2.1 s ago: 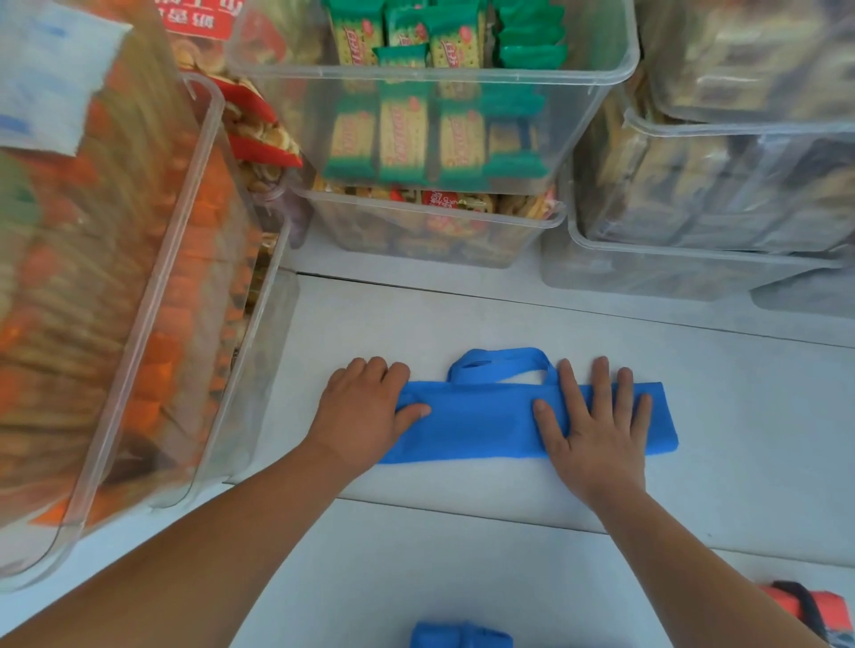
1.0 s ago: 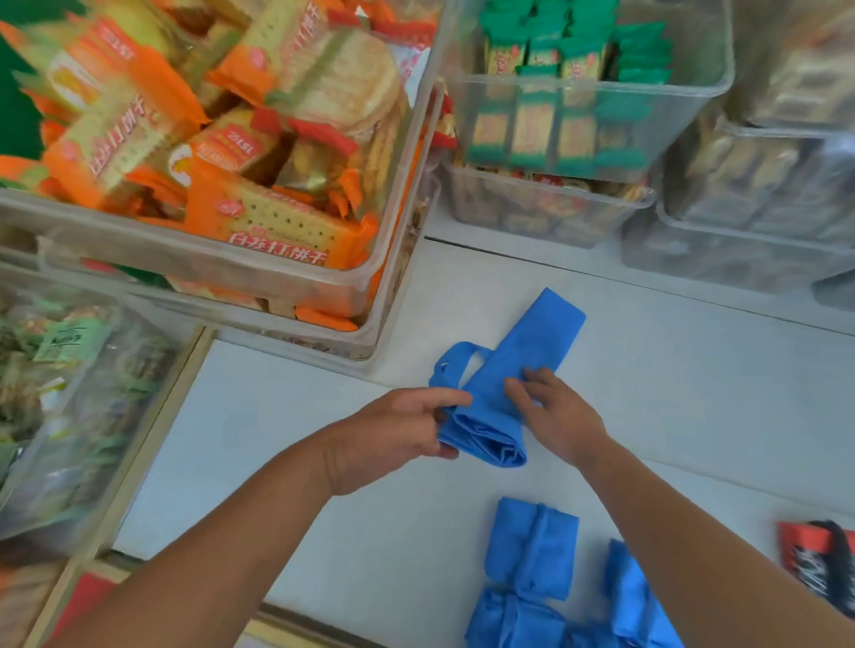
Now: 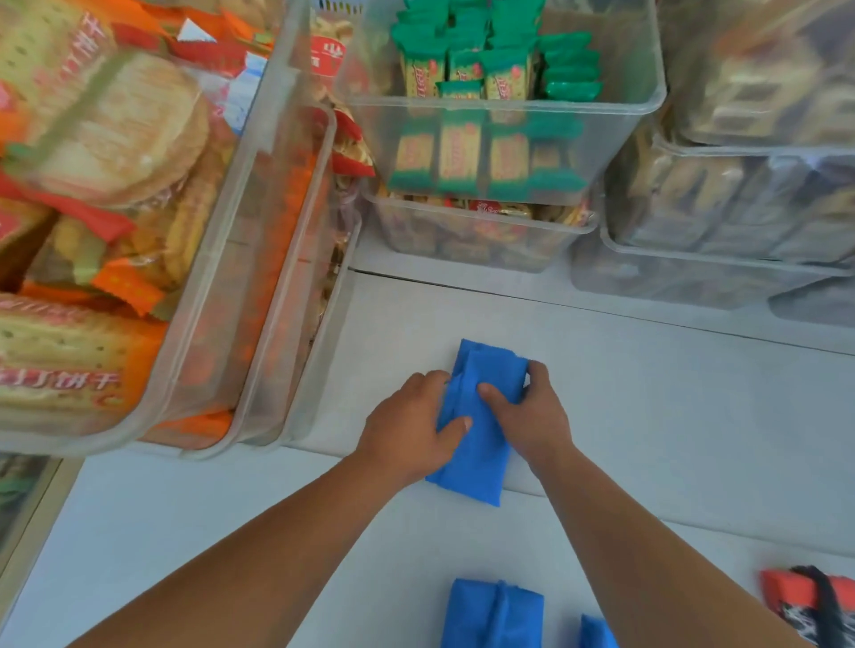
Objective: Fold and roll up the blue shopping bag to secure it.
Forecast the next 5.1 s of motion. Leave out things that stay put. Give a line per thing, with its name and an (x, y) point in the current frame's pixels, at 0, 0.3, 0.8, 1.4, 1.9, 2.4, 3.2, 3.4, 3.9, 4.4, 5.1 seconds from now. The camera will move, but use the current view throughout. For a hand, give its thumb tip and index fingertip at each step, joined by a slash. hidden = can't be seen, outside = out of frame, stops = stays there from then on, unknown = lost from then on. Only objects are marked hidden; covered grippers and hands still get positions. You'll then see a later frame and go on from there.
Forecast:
blue fabric shopping bag: (478, 421) (476, 417) (482, 414) (484, 412) (491, 384) (497, 387) (482, 399) (498, 408) (518, 415) (564, 549) outside
left hand: (467, 417)/(450, 377) (460, 446)/(458, 409) (377, 420)/(383, 390) (470, 482)/(482, 437) (477, 407)/(470, 407) (506, 360)/(472, 336) (485, 410)/(477, 383) (494, 424)/(486, 398) (499, 432)/(498, 410) (542, 547)/(534, 453) outside
right hand: (483, 381)/(512, 368) (471, 389)/(463, 334) (473, 380)/(467, 346) (485, 366)/(477, 330) (496, 360)/(499, 340) (514, 351)/(509, 343) (497, 373)/(486, 353) (511, 376)/(518, 343) (519, 371)/(537, 382) (563, 505)/(570, 481) outside

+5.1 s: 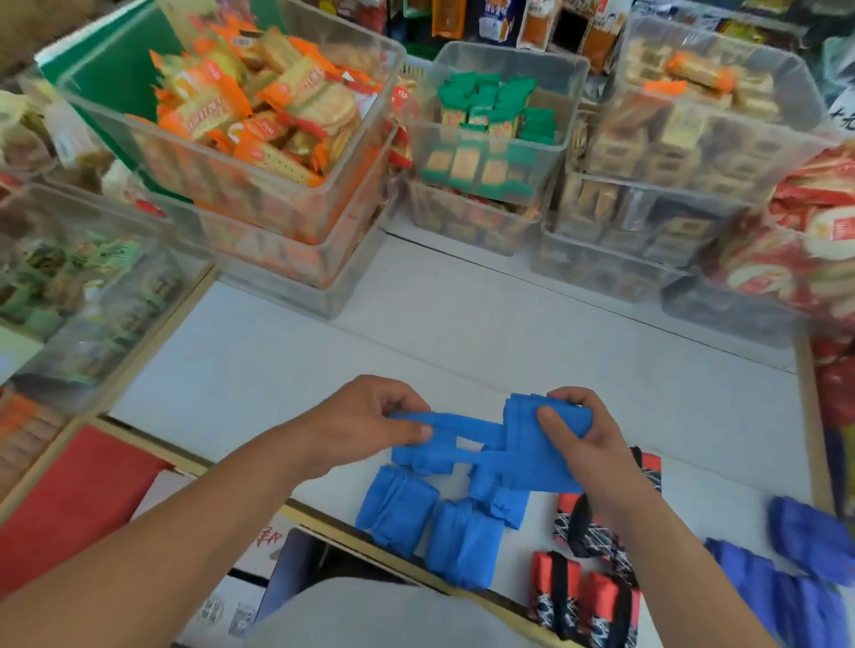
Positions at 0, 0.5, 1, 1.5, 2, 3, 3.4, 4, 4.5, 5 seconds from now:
blue fabric shopping bag: (537, 444) (385, 424) (329, 396) (316, 403) (322, 404) (322, 405) (315, 405) (322, 405) (317, 408) (319, 418)
left hand: (428, 435)/(430, 426) (285, 402)/(298, 390) (244, 425)/(257, 414) (258, 456)/(242, 451) (254, 396)/(254, 410) (253, 424)/(266, 420) (270, 414)/(260, 419) (269, 402)/(268, 423) (269, 384)/(270, 400) (261, 396)/(262, 411)
right hand: (539, 407)/(547, 399) (387, 391)/(401, 385) (344, 381)/(348, 370) (304, 399)/(319, 374) (289, 408)/(314, 379) (300, 408)/(316, 373) (298, 410)/(314, 377) (298, 416)/(314, 380) (308, 388)/(308, 370) (316, 389)/(346, 379)

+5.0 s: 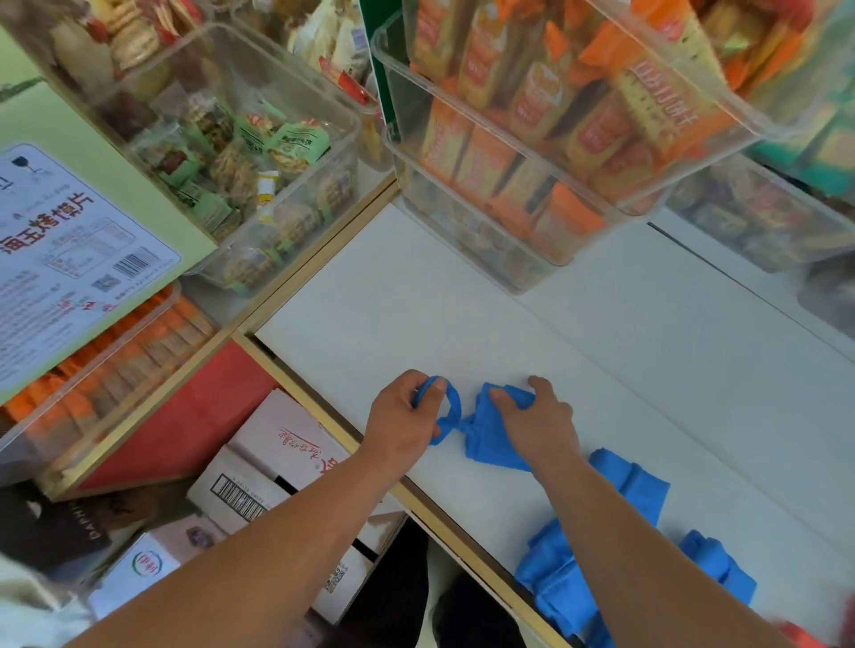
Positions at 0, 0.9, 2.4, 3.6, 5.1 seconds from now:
blue fabric shopping bag: (500, 428) outside outside outside outside
left hand: (441, 380)/(437, 398) outside/(814, 641) outside outside outside
right hand: (499, 386)/(526, 378) outside outside outside outside

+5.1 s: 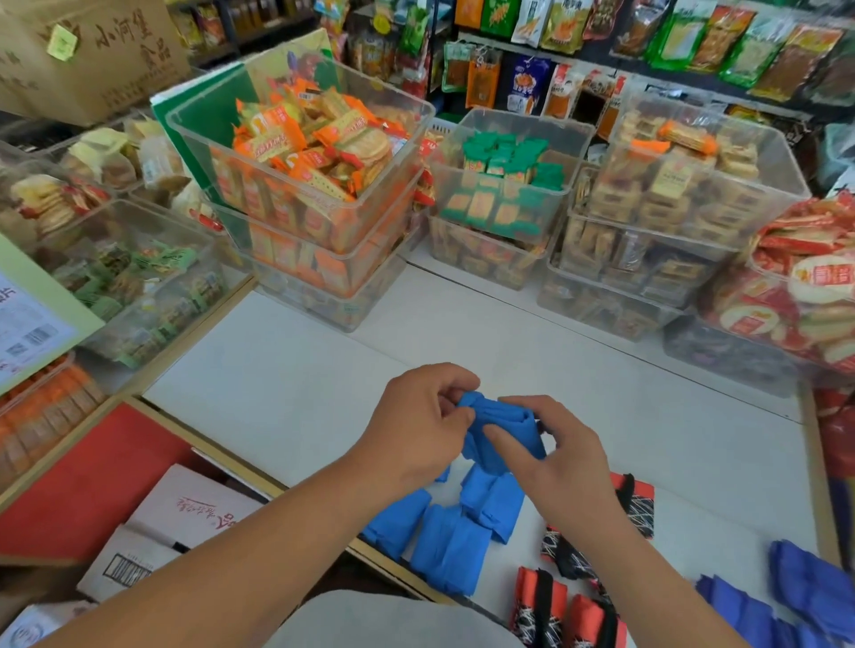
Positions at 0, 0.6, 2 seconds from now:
blue fabric shopping bag: (500, 430) (467, 437) (319, 460)
left hand: (464, 407)/(479, 381) (457, 422)/(453, 391) (383, 514)/(425, 446)
right hand: (492, 431)/(498, 406) (493, 422)/(493, 404) (427, 508)/(468, 471)

